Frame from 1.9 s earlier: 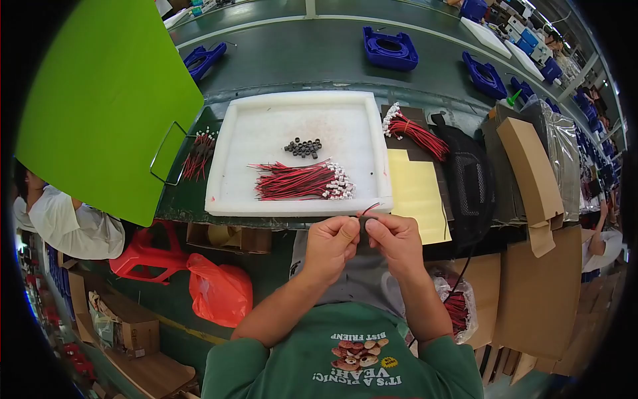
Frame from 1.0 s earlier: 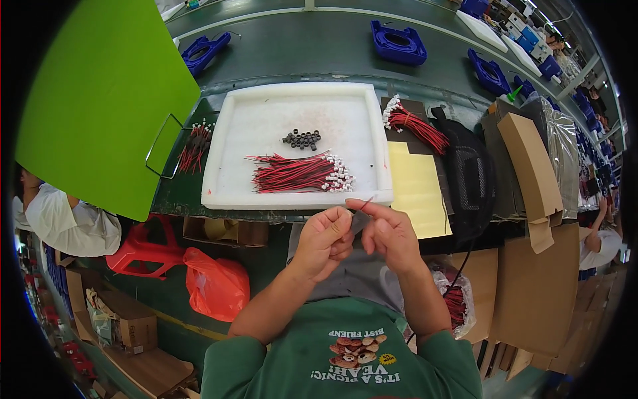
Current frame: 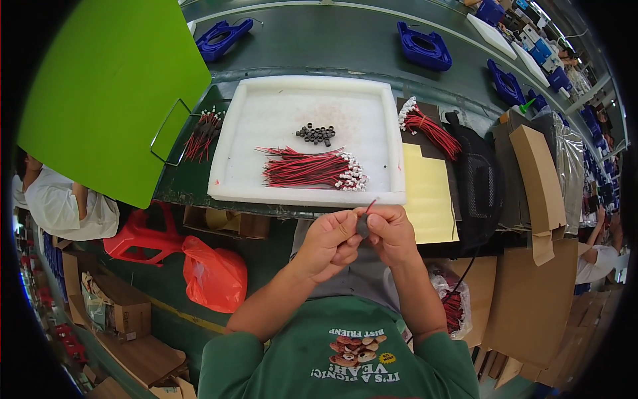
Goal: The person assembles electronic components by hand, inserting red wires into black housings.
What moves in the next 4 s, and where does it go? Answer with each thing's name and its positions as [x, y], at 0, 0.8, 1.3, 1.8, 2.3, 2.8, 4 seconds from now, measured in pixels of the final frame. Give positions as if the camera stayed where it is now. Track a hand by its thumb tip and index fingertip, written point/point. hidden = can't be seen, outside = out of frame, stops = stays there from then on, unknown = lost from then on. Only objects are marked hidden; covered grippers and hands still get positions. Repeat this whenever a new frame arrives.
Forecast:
red and black wire with foam-wrapped ring: [363, 223] [360, 219] [330, 212] [246, 160] [196, 134] hidden hidden
left hand: [351, 213]/[364, 220] [357, 220]/[359, 222] [323, 213]/[331, 230] [245, 162]/[253, 165] [197, 132]/[194, 133] [332, 151]/[327, 149] [335, 126]/[338, 119]
right hand: [366, 217]/[356, 210] [366, 207]/[360, 210] [337, 208]/[330, 206] [307, 186]/[302, 181] [369, 215]/[368, 210] [373, 231]/[375, 243] [411, 191]/[403, 189]

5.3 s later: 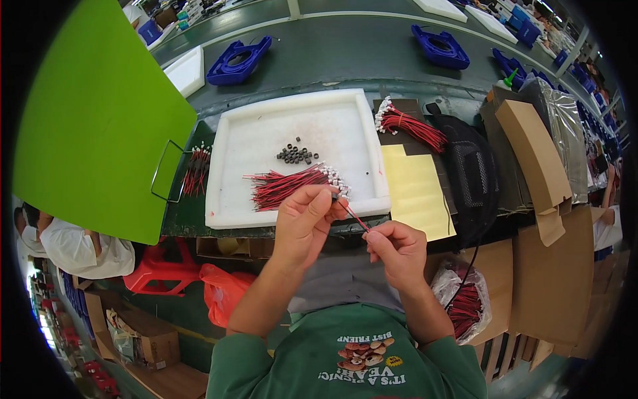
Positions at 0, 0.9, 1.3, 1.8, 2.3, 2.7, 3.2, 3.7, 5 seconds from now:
red and black wire with white plug: [361, 223] [358, 250] [375, 233] [368, 227] [363, 226] [364, 223] [367, 251] [364, 251] [399, 217]
small black ferrite ring: [335, 198] [359, 233] [362, 249] [352, 229] [352, 226] [355, 227] [362, 246] [363, 256] [400, 215]
left hand: [325, 195]/[333, 190] [365, 245]/[368, 244] [355, 241]/[362, 239] [340, 222]/[348, 222] [343, 224]/[349, 222] [347, 224]/[352, 222] [354, 241]/[362, 240] [355, 245]/[370, 252] [400, 218]/[410, 221]
right hand: [372, 234]/[368, 238] [364, 235]/[363, 229] [394, 208]/[386, 206] [373, 245]/[375, 240] [364, 241]/[368, 233] [361, 241]/[366, 230] [368, 228]/[367, 226] [375, 207]/[373, 216] [417, 252]/[415, 246]

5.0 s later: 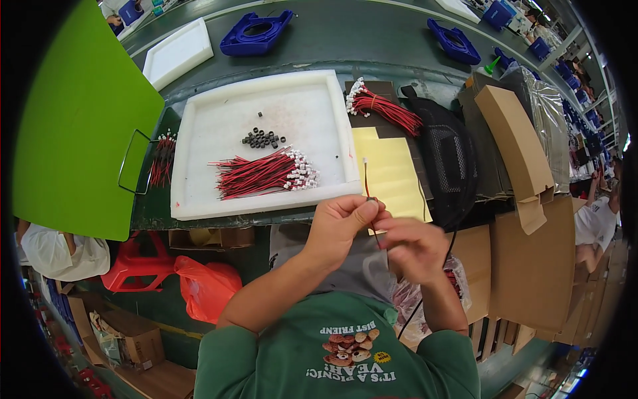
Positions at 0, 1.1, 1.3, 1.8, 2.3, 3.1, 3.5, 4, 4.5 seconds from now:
red and black wire with white plug: [371, 202] [391, 194] [365, 197] [338, 208] [350, 203] [317, 204] [305, 210] [320, 202] [272, 205]
small black ferrite ring: [372, 200] [392, 192] [367, 194] hidden hidden hidden hidden hidden hidden
dark gray foam strip: hidden [442, 128] [436, 183] [353, 206] [361, 204] [332, 217] [308, 212] [322, 204] [274, 206]
left hand: [372, 204]/[383, 207] [393, 196]/[400, 199] [369, 202]/[375, 198] [342, 217]/[350, 206] [337, 208]/[344, 208] [310, 204]/[317, 206] [293, 205]/[303, 185] [307, 200]/[307, 188] [259, 207]/[267, 204]
right hand: [391, 241]/[389, 234] [459, 129]/[466, 128] [438, 180]/[453, 175] [352, 203]/[376, 202] [362, 200]/[381, 203] [333, 199]/[346, 199] [314, 208]/[322, 207] [329, 205]/[330, 197] [292, 207]/[285, 198]

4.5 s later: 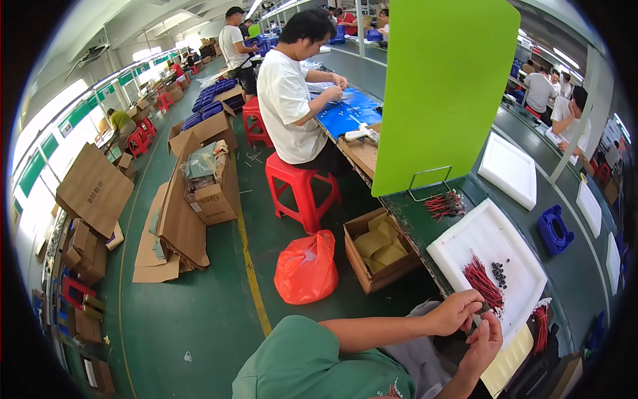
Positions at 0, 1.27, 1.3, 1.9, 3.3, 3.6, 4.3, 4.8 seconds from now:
red and black wire with white plug: [481, 308] [479, 327] [480, 327] [476, 320] hidden hidden hidden hidden
tied bundle of red wires with white plugs: [540, 325] [540, 325] [540, 325] [540, 325] [563, 320] [570, 349] hidden [578, 349]
yellow backing sheet with foam strips: [512, 351] [512, 351] [512, 351] [512, 351] [512, 351] [519, 344] [532, 340] [548, 320]
left hand: [479, 302]/[481, 304] [479, 326]/[470, 338] [478, 328]/[469, 340] [475, 318]/[469, 332] [541, 245]/[539, 243] [555, 303]/[551, 303] [555, 286]/[565, 285] [549, 294]/[545, 294]
right hand: [487, 320]/[486, 312] [482, 330]/[476, 331] [482, 330]/[475, 332] [479, 320]/[477, 321] [554, 326]/[562, 321] [567, 347]/[571, 344] unknown

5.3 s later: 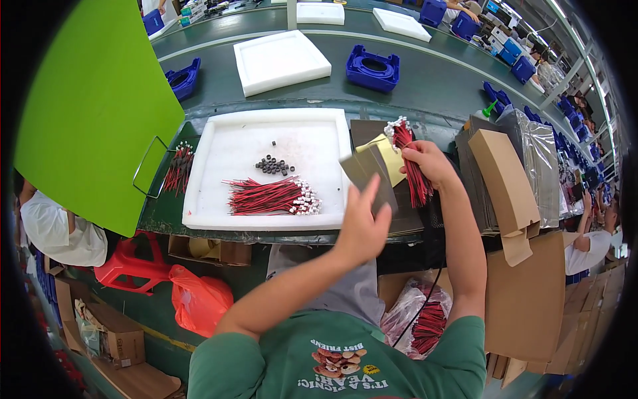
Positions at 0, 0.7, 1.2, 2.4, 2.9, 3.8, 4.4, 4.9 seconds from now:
tied bundle of red wires with white plugs: [411, 160] [428, 192] [437, 171] [388, 143] stops
yellow backing sheet with foam strips: [377, 166] [377, 188] [386, 175] [381, 173] stops
left hand: [382, 204]/[371, 176] [391, 254]/[373, 221] [406, 242]/[390, 215] [374, 265]/[379, 241] [243, 181]/[246, 176] [239, 202]/[240, 196] [267, 206]/[278, 213] [326, 250]/[325, 250]
right hand: [404, 150]/[401, 152] [428, 178]/[419, 181] [433, 161]/[431, 159] [401, 152]/[411, 131] [385, 220]/[392, 200] [315, 171]/[315, 169] [327, 200]/[327, 197] [313, 230]/[308, 219]

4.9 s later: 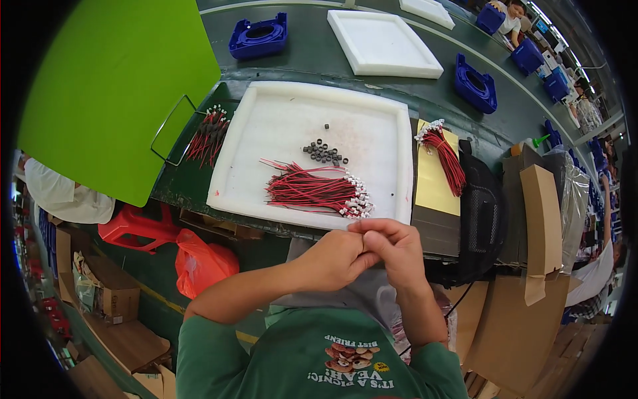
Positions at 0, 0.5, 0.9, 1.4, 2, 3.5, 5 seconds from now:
red and black wire with white plug: hidden [381, 235] [415, 240] [427, 257] [418, 252] [370, 254] [377, 255]
red and black wire with white plug: hidden [370, 200] [371, 199] [361, 142] hidden hidden hidden
small black ferrite ring: [327, 126] [327, 126] [327, 126] [327, 126] [327, 126] [360, 237] [362, 244]
left hand: [372, 260]/[370, 259] [381, 263]/[380, 243] [375, 203]/[370, 196] [367, 151]/[364, 151] [322, 148]/[322, 146] [350, 232]/[358, 226] [357, 244]/[358, 231]
right hand: [364, 238]/[358, 221] [380, 226]/[375, 213] [423, 230]/[405, 222] [431, 248]/[417, 240] [424, 242]/[407, 237] [374, 255]/[371, 255] [380, 252]/[377, 259]

